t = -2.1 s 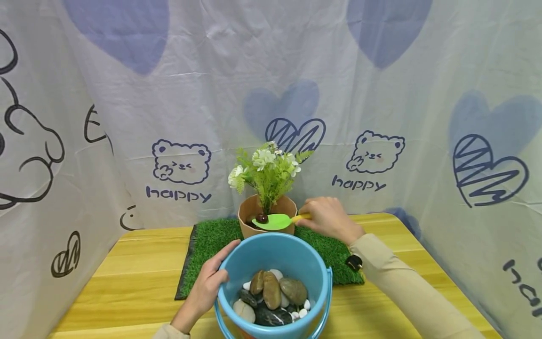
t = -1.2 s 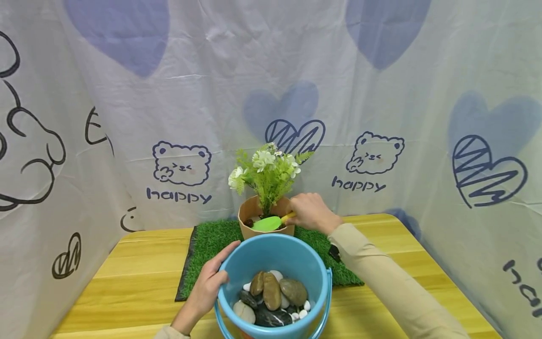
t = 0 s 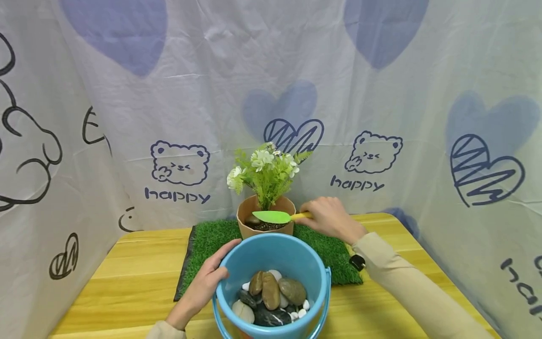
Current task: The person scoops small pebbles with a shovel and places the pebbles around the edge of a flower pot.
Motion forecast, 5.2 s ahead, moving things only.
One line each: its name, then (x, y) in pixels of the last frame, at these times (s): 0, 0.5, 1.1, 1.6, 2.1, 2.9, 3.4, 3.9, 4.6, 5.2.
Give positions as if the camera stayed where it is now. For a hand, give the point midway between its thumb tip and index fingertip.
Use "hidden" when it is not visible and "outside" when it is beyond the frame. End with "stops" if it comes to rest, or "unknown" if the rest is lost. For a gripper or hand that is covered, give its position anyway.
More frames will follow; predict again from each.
green shovel with yellow handle: (280, 218) (278, 224) (283, 230) (285, 238) (286, 257) (288, 268) (293, 276) (299, 290) (292, 287) (289, 266)
long brown pebble: (270, 291) (270, 291) (270, 291) (270, 291) (270, 291) (270, 291) (270, 291) (270, 291) (268, 286) (260, 273)
right hand: (297, 220) (296, 225) (301, 231) (303, 237) (308, 253) (312, 259) (314, 260) (315, 270) (308, 265) (303, 254)

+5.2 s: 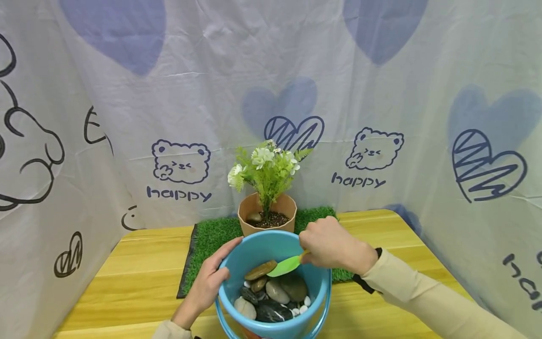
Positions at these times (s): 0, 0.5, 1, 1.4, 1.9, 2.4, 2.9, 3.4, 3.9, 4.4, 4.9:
green shovel with yellow handle: (290, 264) (287, 262) (277, 268) (272, 270) (273, 264) (276, 262) (277, 255) (285, 249) (286, 234) (288, 220) (280, 218)
long brown pebble: (261, 270) (259, 270) (256, 273) (251, 273) (249, 266) (250, 262) (252, 253) (260, 245) (262, 228) (266, 213) (261, 212)
right hand: (304, 251) (302, 251) (291, 258) (286, 259) (288, 255) (292, 254) (294, 249) (301, 245) (304, 232) (303, 220) (294, 218)

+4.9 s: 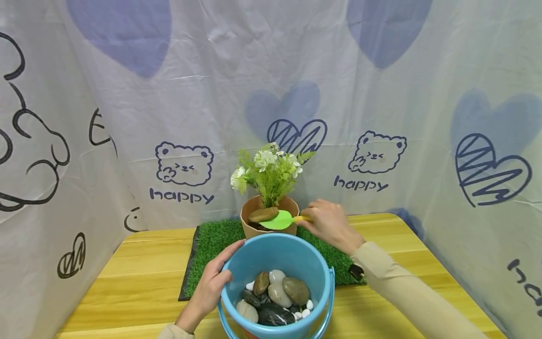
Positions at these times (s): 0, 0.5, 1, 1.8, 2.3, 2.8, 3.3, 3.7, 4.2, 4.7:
right hand: (296, 220) (288, 218) (291, 218) (293, 218) (296, 214) (297, 214) (300, 217) (300, 219) (302, 223) (299, 231)

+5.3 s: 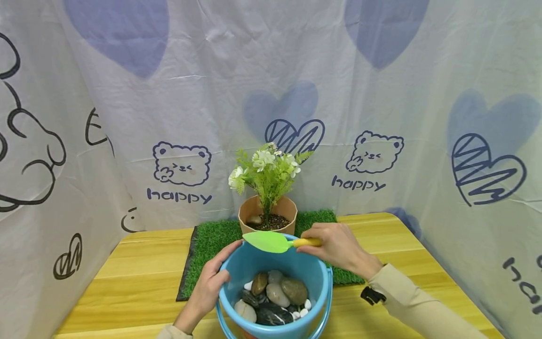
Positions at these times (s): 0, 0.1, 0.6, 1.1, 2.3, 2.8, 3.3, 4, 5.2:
green shovel with yellow handle: (275, 243) (275, 246) (275, 266) (283, 283) (279, 277) (276, 275) (273, 271) (272, 267) (274, 260)
oval brown pebble: (259, 283) (259, 283) (259, 283) (259, 283) (257, 279) (255, 276) (252, 272) (247, 264) (249, 255)
right hand: (296, 242) (296, 243) (296, 257) (302, 266) (295, 265) (291, 266) (289, 262) (291, 261) (292, 256)

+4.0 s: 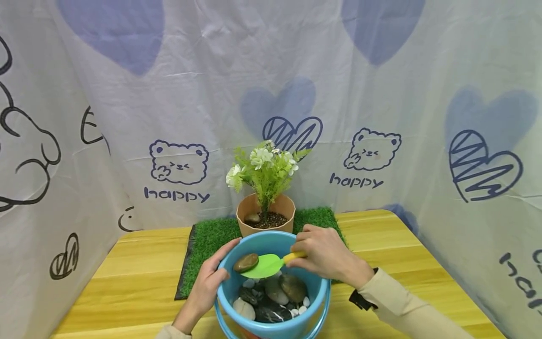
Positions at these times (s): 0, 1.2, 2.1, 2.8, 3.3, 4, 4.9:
green shovel with yellow handle: (270, 265) (273, 258) (280, 251) (289, 228) (291, 219) (293, 217) (295, 213)
oval brown pebble: (246, 263) (247, 254) (256, 245) (272, 222) (276, 214) (278, 212) (281, 207)
right hand: (290, 259) (290, 254) (297, 249) (305, 228) (303, 220) (304, 218) (305, 214)

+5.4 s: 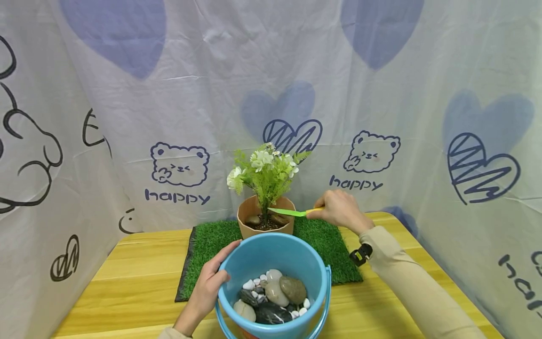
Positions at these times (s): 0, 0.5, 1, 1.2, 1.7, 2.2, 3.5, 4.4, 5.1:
green shovel with yellow handle: (295, 213) (294, 213) (294, 215) (292, 218) (285, 227) (280, 235) (273, 271) (278, 281) (272, 283)
right hand: (306, 215) (307, 217) (307, 221) (304, 221) (299, 228) (294, 234) (291, 260) (295, 268) (286, 269)

